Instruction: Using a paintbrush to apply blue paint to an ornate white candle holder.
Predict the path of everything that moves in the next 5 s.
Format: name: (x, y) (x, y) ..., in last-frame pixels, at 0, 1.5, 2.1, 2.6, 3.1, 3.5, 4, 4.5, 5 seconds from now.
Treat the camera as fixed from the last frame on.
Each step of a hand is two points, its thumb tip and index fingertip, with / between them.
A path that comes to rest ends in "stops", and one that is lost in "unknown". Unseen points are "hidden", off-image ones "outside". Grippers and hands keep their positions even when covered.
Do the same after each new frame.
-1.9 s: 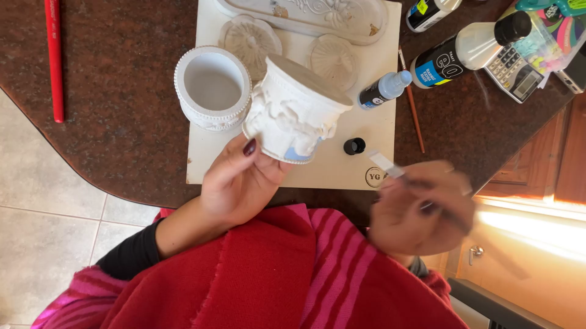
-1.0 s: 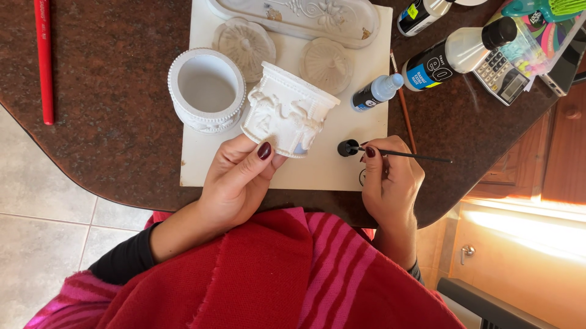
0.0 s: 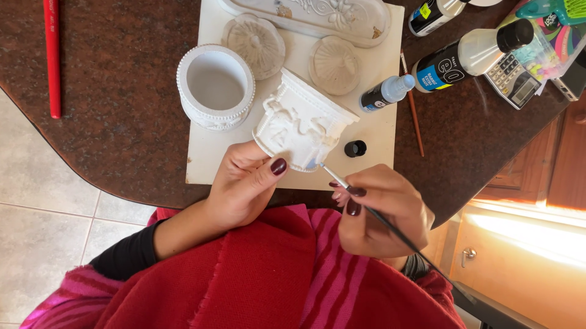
right hand: (354, 194)/(364, 189) (347, 192)/(362, 182) (345, 191)/(362, 185) (343, 192)/(359, 185) (345, 195)/(361, 185) (341, 195)/(359, 189) (343, 195)/(362, 190) (342, 194)/(362, 191) (340, 191)/(359, 189)

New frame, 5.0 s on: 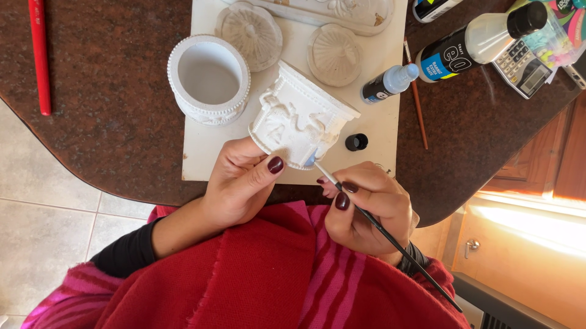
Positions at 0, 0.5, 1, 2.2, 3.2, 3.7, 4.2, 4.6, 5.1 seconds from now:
ornate white candle holder with blue patch: (300, 116) (300, 118) (298, 117) (299, 119) (314, 154) stops
thin black-handled paintbrush: (385, 234) (387, 236) (386, 237) (398, 234) (439, 169) (426, 175) (427, 176) (424, 182) (432, 175)
left hand: (277, 165)/(297, 141) (276, 165)/(295, 149) (275, 164)/(295, 142) (272, 162)/(294, 140) (274, 148)/(301, 161) stops
right hand: (339, 190)/(358, 187) (340, 195)/(360, 192) (340, 193)/(358, 190) (357, 199)/(375, 195) (342, 175)/(351, 170) (339, 171)/(347, 166) (338, 174)/(347, 169) (339, 177)/(347, 172) (345, 179)/(356, 169)

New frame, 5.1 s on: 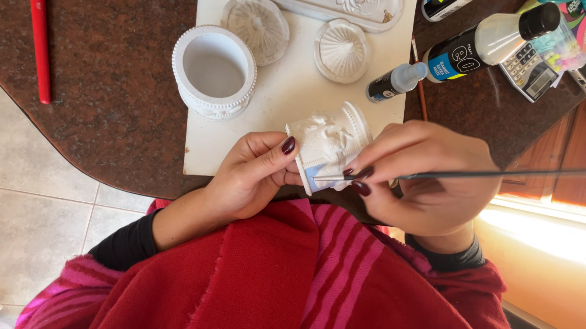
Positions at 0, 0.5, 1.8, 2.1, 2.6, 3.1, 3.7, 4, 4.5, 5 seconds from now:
ornate white candle holder with blue patch: (327, 148) (327, 149) (328, 148) (328, 147) (327, 147) (327, 145) (325, 142) (324, 140) stops
thin black-handled paintbrush: (453, 175) (444, 176) (440, 183) (440, 189) (435, 203) (434, 208) (427, 217) (423, 221) stops
left hand: (286, 142)/(315, 154) (288, 142)/(316, 154) (287, 141)/(315, 152) (287, 141)/(315, 152) (285, 139)/(312, 151) (283, 139)/(312, 149) (279, 135)/(307, 145) (275, 130)/(305, 136) (268, 122)/(294, 139) (267, 120)/(307, 122)
right hand: (361, 176)/(374, 167) (374, 170)/(372, 165) (368, 178)/(364, 170) (363, 180)/(362, 172) (360, 188)/(360, 181) (359, 190)/(360, 180) (354, 196)/(356, 190) stops

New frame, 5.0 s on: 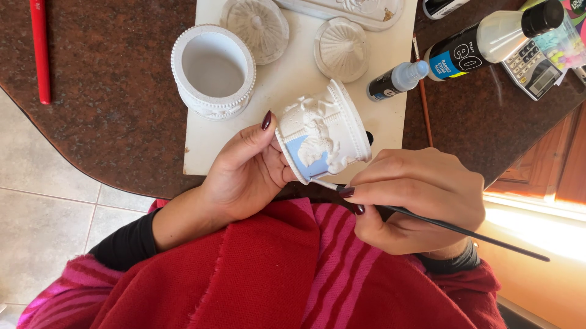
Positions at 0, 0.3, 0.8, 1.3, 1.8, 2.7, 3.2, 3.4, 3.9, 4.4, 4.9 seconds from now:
ornate white candle holder with blue patch: (323, 133) (322, 132) (313, 109) (326, 104) (313, 159) (304, 149) (299, 150) (300, 151) (294, 142) stops
thin black-handled paintbrush: (427, 219) (424, 220) (430, 149) (406, 127) (371, 148) (423, 126) (448, 140) (457, 178) (400, 227) (394, 229) (393, 228)
left hand: (266, 118)/(307, 119) (265, 120)/(306, 120) (262, 133)/(294, 117) (277, 154)/(305, 133) (303, 188)/(303, 109) (318, 179)/(275, 126) (316, 179)/(272, 124) (316, 182)/(273, 125) (314, 168)/(279, 122) (312, 160)/(281, 123) (312, 161)/(283, 124)
right hand: (355, 190)/(356, 185) (354, 189)/(355, 186) (385, 164)/(422, 99) (332, 151)/(395, 87) (339, 184)/(337, 121) (390, 123)/(381, 126) (441, 135)/(428, 132) (446, 172)/(448, 166) (358, 193)/(370, 192) (345, 187)/(359, 186) (343, 187)/(358, 186)

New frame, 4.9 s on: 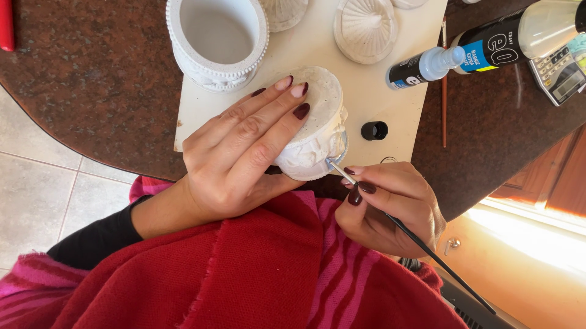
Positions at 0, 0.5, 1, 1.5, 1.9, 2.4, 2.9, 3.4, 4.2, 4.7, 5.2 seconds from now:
ornate white candle holder with blue patch: (309, 125) (309, 124) (308, 124) (308, 124) (309, 124) (310, 124) (309, 124) (309, 124) (317, 136) (316, 133) (287, 146)
thin black-handled paintbrush: (407, 232) (407, 232) (405, 232) (404, 233) (406, 235) (407, 234) (408, 233) (415, 234) (373, 178) (395, 157) (450, 151)
left hand: (325, 151)/(299, 106) (322, 148)/(299, 106) (323, 147)/(300, 106) (323, 146)/(297, 107) (324, 146)/(298, 106) (327, 149)/(297, 106) (326, 151)/(296, 104) (329, 154)/(295, 103) (321, 185)/(267, 124) (318, 217)/(274, 77) (302, 193)/(267, 75)
right hand: (353, 182)/(373, 183) (352, 181)/(372, 181) (350, 180)/(371, 182) (351, 180)/(371, 183) (352, 181)/(372, 184) (353, 180)/(372, 183) (353, 180)/(372, 185) (357, 182)/(378, 185) (304, 225)/(374, 104) (320, 199)/(363, 87) (417, 215)/(449, 99)

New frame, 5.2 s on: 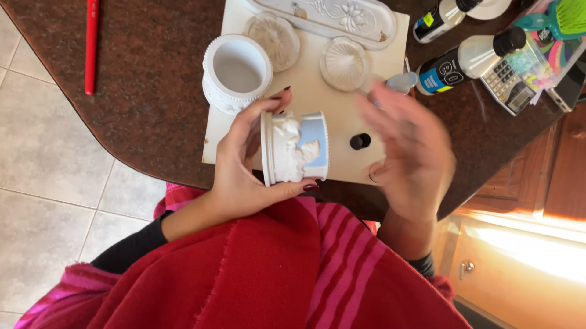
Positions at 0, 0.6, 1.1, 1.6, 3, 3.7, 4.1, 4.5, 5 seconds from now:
thin black-handled paintbrush: (403, 137) (417, 172) (410, 178) (411, 180) (403, 199) (403, 200) (402, 201) (400, 202) (414, 212)
left hand: (307, 184)/(279, 100) (316, 176)/(273, 101) (317, 176)/(273, 103) (318, 173)/(272, 101) (318, 170)/(272, 102) (319, 170)/(273, 102) (319, 171)/(274, 102) (319, 171)/(273, 103) (316, 180)/(276, 106)
right hand: (386, 183)/(399, 105) (371, 164)/(387, 158) (365, 163)/(387, 160) (359, 162)/(386, 160) (350, 174)/(380, 174) (350, 174)/(380, 173) (352, 172)/(381, 173) (351, 172)/(381, 174) (371, 186)/(401, 185)

